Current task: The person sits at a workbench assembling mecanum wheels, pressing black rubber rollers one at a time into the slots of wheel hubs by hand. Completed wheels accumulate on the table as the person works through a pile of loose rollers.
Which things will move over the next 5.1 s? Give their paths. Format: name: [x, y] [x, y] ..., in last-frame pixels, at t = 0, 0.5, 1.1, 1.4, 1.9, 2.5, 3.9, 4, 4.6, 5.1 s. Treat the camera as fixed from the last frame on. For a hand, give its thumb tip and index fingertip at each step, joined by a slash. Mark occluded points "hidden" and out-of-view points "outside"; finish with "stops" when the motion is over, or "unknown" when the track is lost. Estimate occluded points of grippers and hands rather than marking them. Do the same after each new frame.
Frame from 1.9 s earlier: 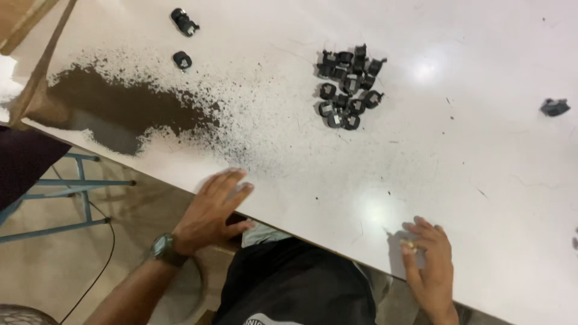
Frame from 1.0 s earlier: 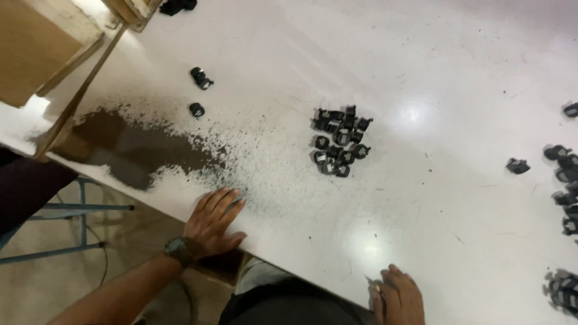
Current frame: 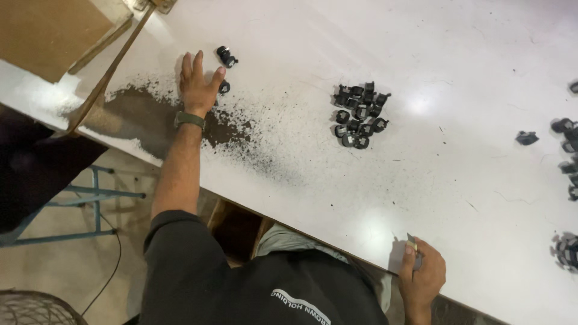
small blade with taped handle: [412, 243] [407, 242] [416, 245] [392, 235] [368, 222] [365, 223] [358, 261] [358, 261] [352, 255] [359, 239]
black cylindrical part: [138, 95] [138, 95] [138, 95] [335, 198] [353, 229] stops
left hand: [229, 54]/[198, 31] [287, 131]/[286, 117] [323, 195]/[333, 171] [344, 211]/[339, 185] [343, 241]/[344, 229] [342, 237]/[350, 232] [341, 239]/[342, 239] [343, 240]/[344, 240] [340, 236]/[341, 235] [340, 237]/[343, 234]
right hand: [409, 245]/[414, 242] [405, 246]/[411, 242] [413, 248]/[418, 248] [388, 243]/[397, 240] [347, 240]/[362, 225] [347, 240]/[359, 229] [352, 248]/[357, 245] [352, 248]/[356, 245] [349, 251]/[354, 253] [351, 247]/[351, 246]

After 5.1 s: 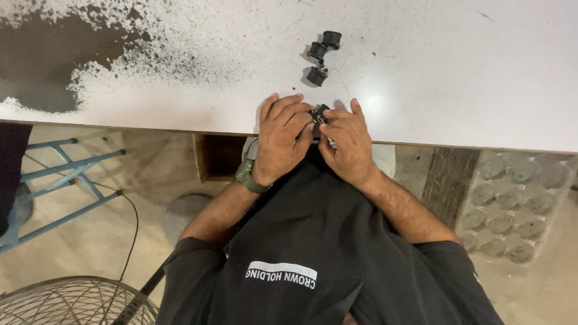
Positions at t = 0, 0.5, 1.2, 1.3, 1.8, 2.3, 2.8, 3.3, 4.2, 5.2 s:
small blade with taped handle: [332, 119] [337, 97] [333, 104] [333, 104] [332, 145] [339, 140] [341, 100] [337, 114] [330, 138] [331, 142]
black cylindrical part: [321, 114] [322, 111] [318, 118] [317, 118] [321, 119] [330, 110] [371, 76] stops
black cylindrical part: [316, 76] [316, 76] [316, 76] [316, 76] [316, 76] [316, 76] [330, 112] [324, 116] stops
left hand: [309, 124]/[311, 120] [307, 119]/[307, 111] [307, 119]/[307, 114] [304, 121]/[303, 117] [308, 125]/[305, 123] [314, 117]/[312, 112] [320, 129]/[316, 113] [313, 123]/[320, 110] [306, 125]/[305, 125] [306, 125]/[306, 121]
right hand: [326, 130]/[325, 130] [321, 123]/[330, 106] [317, 130]/[326, 114] [317, 128]/[326, 112] [323, 138]/[325, 134] [331, 127]/[333, 123] [332, 128]/[334, 108] [321, 127]/[331, 110] [323, 132]/[323, 127] [325, 133]/[326, 129]

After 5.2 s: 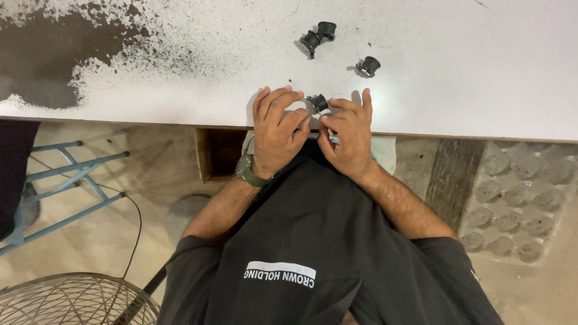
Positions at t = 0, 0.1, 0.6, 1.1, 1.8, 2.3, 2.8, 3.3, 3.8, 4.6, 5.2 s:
small blade with taped handle: [331, 134] [332, 134] [330, 130] [331, 135] [330, 134] [329, 135] [326, 137] [328, 132] [327, 118] [325, 96] [331, 138]
left hand: [305, 117]/[305, 113] [306, 116]/[305, 112] [305, 114]/[306, 110] [308, 115]/[308, 111] [308, 119]/[306, 118] [305, 115]/[304, 111] [303, 115]/[303, 112] [302, 113]/[303, 112] [307, 116]/[301, 91] [305, 117]/[307, 111] [306, 113]/[301, 112]
right hand: [325, 125]/[325, 120] [324, 124]/[324, 120] [324, 124]/[323, 117] [323, 125]/[323, 120] [321, 123]/[323, 118] [321, 124]/[321, 121] [320, 125]/[320, 126] [323, 120]/[317, 118] [324, 119]/[332, 98] [312, 122]/[318, 105] [322, 129]/[324, 125]

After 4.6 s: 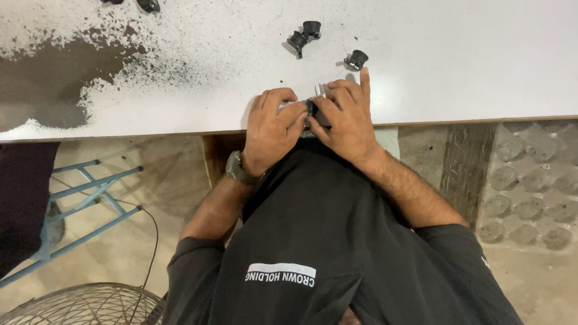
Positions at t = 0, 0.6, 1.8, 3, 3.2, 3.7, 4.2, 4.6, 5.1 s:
small blade with taped handle: [320, 92] [330, 134] [338, 97] [336, 93] [334, 104] [328, 129] [330, 133] [326, 134] [330, 113]
black cylindrical part: [311, 108] [313, 106] [342, 65] stops
black cylindrical part: [297, 42] [297, 42] [293, 60] [316, 105] [315, 106] [316, 105] [316, 105] [311, 105] [312, 107]
left hand: [301, 115]/[302, 108] [302, 111]/[298, 110] [285, 74]/[284, 56] [303, 114]/[304, 111] stops
right hand: [310, 120]/[314, 101] [320, 125]/[320, 120] [343, 112]/[334, 106] [321, 117]/[330, 102] [328, 119]/[326, 113] [323, 122]/[323, 116] [322, 123]/[321, 118] [321, 126]/[322, 126] [322, 122]/[316, 122]

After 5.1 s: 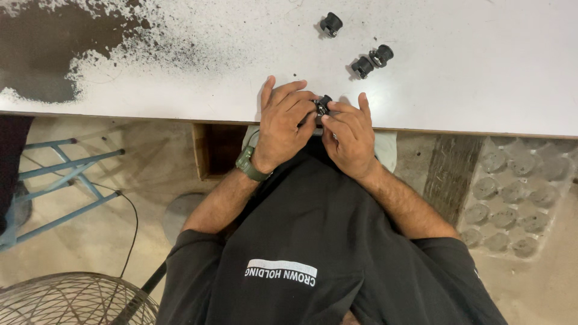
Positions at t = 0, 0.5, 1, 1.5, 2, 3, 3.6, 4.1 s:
small blade with taped handle: [339, 113] [346, 91] [340, 90] [336, 94] [334, 133] [348, 94] [336, 91] hidden
black cylindrical part: [323, 106] [327, 104] [323, 107] [322, 110] [325, 111] [362, 69] stops
black cylindrical part: [331, 23] [331, 23] [331, 23] [331, 23] [331, 23] [328, 37] [326, 105] [321, 105]
left hand: [312, 113]/[314, 112] [315, 106]/[313, 94] [309, 114]/[311, 111] [304, 112]/[309, 107] [310, 114]/[307, 113] [325, 47]/[336, 26] [311, 113]/[319, 103] [308, 119]/[308, 114]
right hand: [329, 121]/[325, 121] [331, 118]/[339, 97] [320, 119]/[328, 100] [322, 120]/[327, 102] [328, 128]/[331, 123] [341, 114]/[335, 100] [323, 118]/[330, 99] [333, 124]/[333, 118]

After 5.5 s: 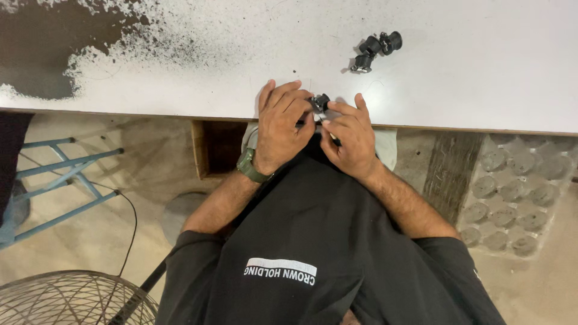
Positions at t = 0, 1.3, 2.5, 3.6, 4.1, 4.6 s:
small blade with taped handle: [332, 136] [336, 88] [335, 136] hidden [352, 72] [391, 84]
black cylindrical part: [390, 42] [390, 42] [390, 42] [403, 33] hidden hidden
black cylindrical part: [370, 46] [370, 46] [370, 46] [383, 16] hidden hidden
bunch of black cylindrical parts: outside outside hidden hidden [264, 11] [338, 51]
right hand: [325, 124]/[327, 123] [320, 115]/[328, 98] [326, 127]/[329, 120] [349, 65]/[342, 60] [354, 82]/[360, 69] [385, 99]/[391, 87]

